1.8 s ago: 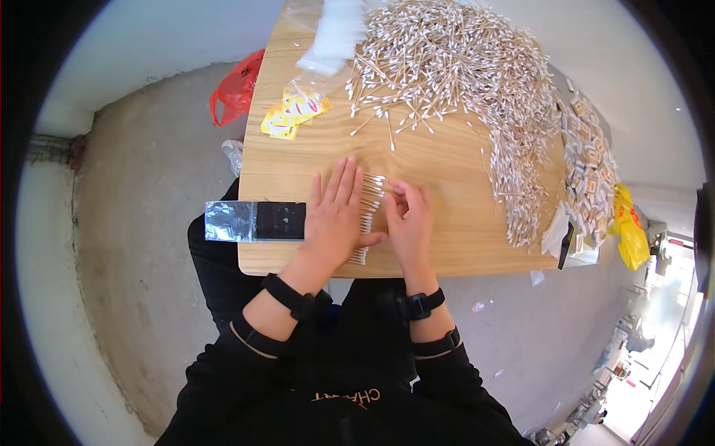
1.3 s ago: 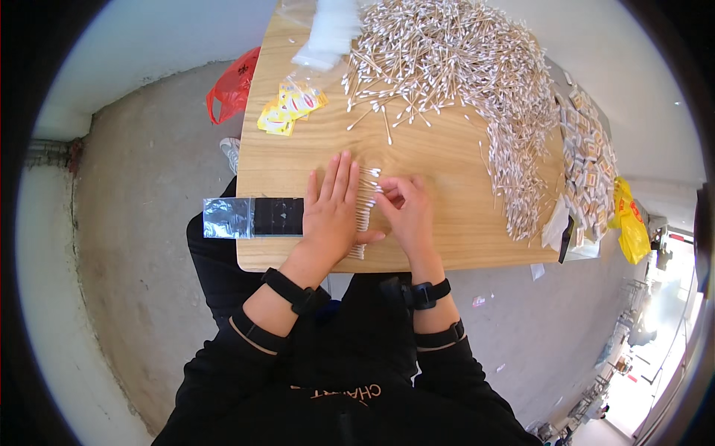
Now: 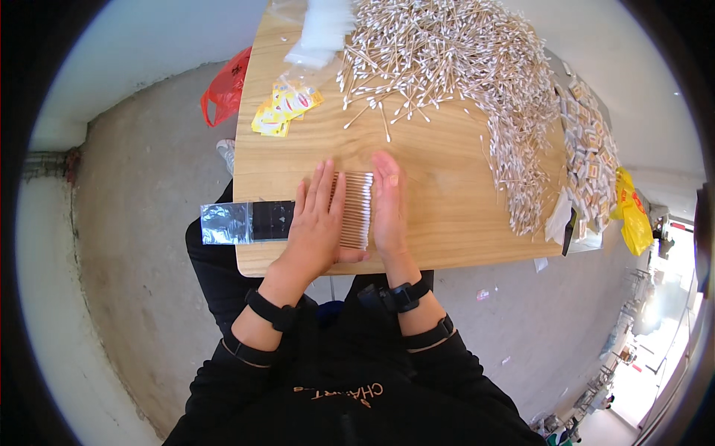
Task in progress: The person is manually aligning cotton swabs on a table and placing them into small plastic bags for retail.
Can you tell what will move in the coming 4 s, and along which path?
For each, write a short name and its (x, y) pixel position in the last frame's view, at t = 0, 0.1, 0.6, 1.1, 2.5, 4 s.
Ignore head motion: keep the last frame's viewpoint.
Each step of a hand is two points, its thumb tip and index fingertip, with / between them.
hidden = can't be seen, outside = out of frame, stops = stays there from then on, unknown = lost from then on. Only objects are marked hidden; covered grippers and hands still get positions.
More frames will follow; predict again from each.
loose handful of cotton swabs: hidden hidden hidden hidden (385, 117) (374, 141)
single cotton swab: (385, 123) (385, 123) (355, 142) hidden hidden hidden
left hand: (363, 258)/(340, 173) (363, 261)/(341, 177) (364, 235)/(331, 158) (372, 204)/(342, 135) (377, 170)/(352, 115) (364, 138)/(371, 112)
right hand: (389, 176)/(381, 156) (387, 169)/(396, 152) (373, 149)/(373, 139) (355, 156)/(357, 145) (394, 132)/(401, 114) (392, 129)/(391, 113)

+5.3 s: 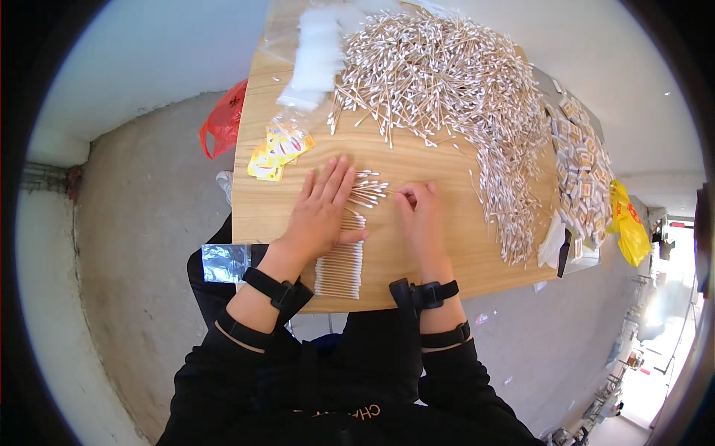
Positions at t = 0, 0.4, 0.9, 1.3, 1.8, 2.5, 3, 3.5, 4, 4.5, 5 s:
loose handful of cotton swabs: (364, 188) (363, 196) (366, 190) (364, 189) (363, 189) (357, 180) (355, 177) stops
left hand: (366, 236)/(350, 168) (362, 255)/(351, 184) (369, 236)/(352, 162) (365, 253)/(352, 177) (365, 253)/(353, 176) (361, 253)/(350, 179) (359, 255)/(348, 180) (358, 265)/(337, 194) (337, 234)/(324, 190) (350, 250)/(328, 194) (364, 263)/(351, 196)
right hand: (398, 199)/(400, 194) (418, 185)/(420, 183) (389, 175)/(389, 163) (396, 196)/(404, 181) (394, 189)/(391, 171) (383, 209)/(386, 204) (375, 207)/(384, 192) (395, 205)/(396, 200) (366, 200)/(366, 190) (372, 207)/(371, 199) (386, 200)/(386, 192)

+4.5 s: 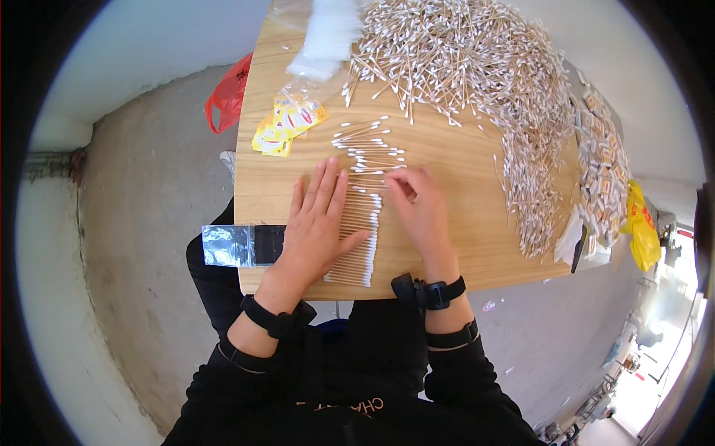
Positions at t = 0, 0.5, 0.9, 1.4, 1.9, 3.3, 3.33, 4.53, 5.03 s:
loose handful of cotton swabs: (369, 152) (370, 151) (370, 147) (370, 147) (370, 147) (375, 156) (375, 156) (380, 165) (375, 167)
left hand: (364, 232)/(342, 171) (379, 247)/(368, 174) (381, 245)/(366, 174) (382, 245)/(365, 175) (379, 245)/(365, 172) (391, 224)/(374, 151) (390, 224)/(373, 150) (380, 224)/(374, 142) (383, 219)/(363, 140)
right hand: (390, 186)/(389, 178) (405, 180)/(405, 172) (401, 187)/(401, 179) (398, 189)/(400, 182) (401, 189)/(401, 180) (402, 165)/(403, 163) (402, 163)/(404, 162) (394, 174)/(397, 169) (394, 141)/(393, 138)

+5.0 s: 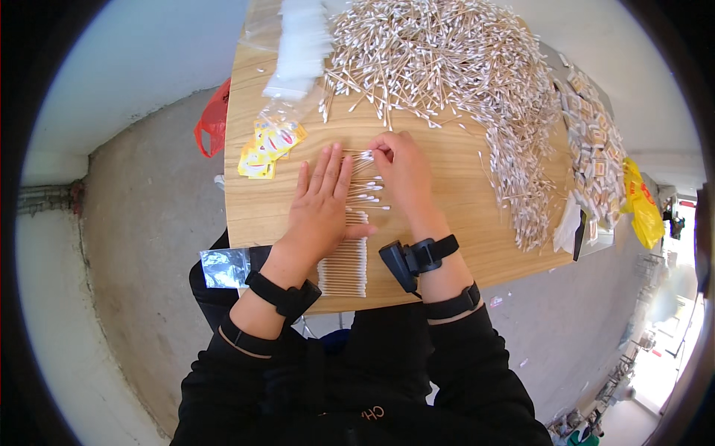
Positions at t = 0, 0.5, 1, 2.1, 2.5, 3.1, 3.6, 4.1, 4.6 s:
row of aligned cotton swabs: (343, 255) (343, 255) (343, 255) (348, 231) (352, 230) (345, 218) (346, 223) stops
loose handful of cotton swabs: (359, 180) (358, 182) (359, 179) (348, 174) (346, 169) (349, 171) (347, 181) hidden hidden
left hand: (372, 230)/(344, 155) (372, 231)/(345, 156) (368, 225)/(341, 146) (368, 256)/(331, 171) (377, 256)/(347, 174) (360, 222)/(319, 137) (356, 233)/(315, 149) unknown
right hand: (375, 151)/(374, 148) (370, 158)/(373, 148) (375, 150)/(370, 145) (404, 163)/(385, 139) (408, 167)/(384, 146) (397, 128)/(384, 110) (405, 151)/(385, 133) (382, 142)/(371, 122) (412, 164)/(387, 141)

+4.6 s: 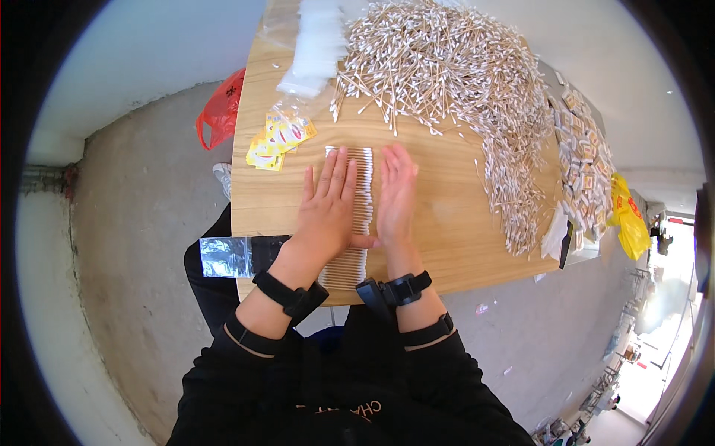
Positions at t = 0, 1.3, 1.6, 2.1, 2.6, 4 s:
left hand: (372, 247)/(349, 160) (364, 255)/(331, 166) (365, 263)/(326, 176) (348, 294)/(306, 218) (352, 276)/(314, 194) (348, 292)/(316, 233)
right hand: (417, 167)/(393, 144) (415, 166)/(399, 145) (418, 173)/(395, 151) (403, 225)/(390, 197) (386, 200)/(382, 177) (418, 241)/(405, 215)

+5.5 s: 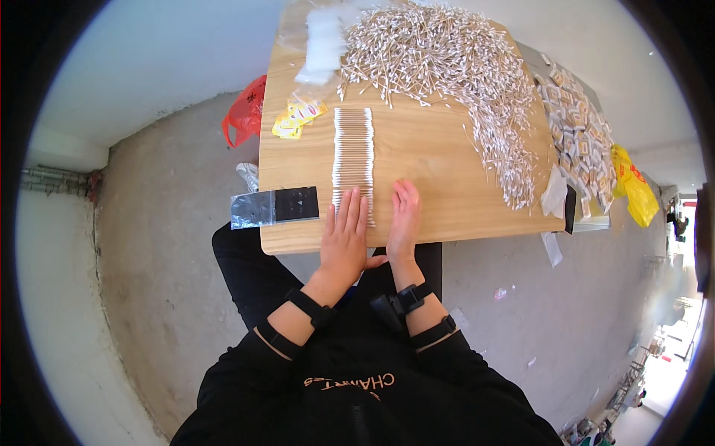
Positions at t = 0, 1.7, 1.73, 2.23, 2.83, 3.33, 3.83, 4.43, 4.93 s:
row of aligned cotton swabs: (353, 166) (354, 159) (353, 159) (349, 147) stops
small batch of cotton swabs: (353, 211) (354, 207) (354, 207) (352, 212) (304, 203) (299, 203) (299, 202) (297, 203) (293, 205)
left hand: (383, 260)/(361, 196) (376, 263)/(359, 193) (375, 266)/(360, 196) (362, 264)/(343, 202) (332, 243)/(292, 192) (290, 226)/(273, 204) (285, 213)/(274, 204) (280, 207)/(273, 201) (276, 208)/(270, 210)
right hand: (414, 197)/(404, 180) (406, 192)/(398, 177) (405, 192)/(397, 177) (372, 199)/(370, 180) (319, 180)/(320, 164) (308, 173)/(302, 153) (304, 174)/(300, 157) stops

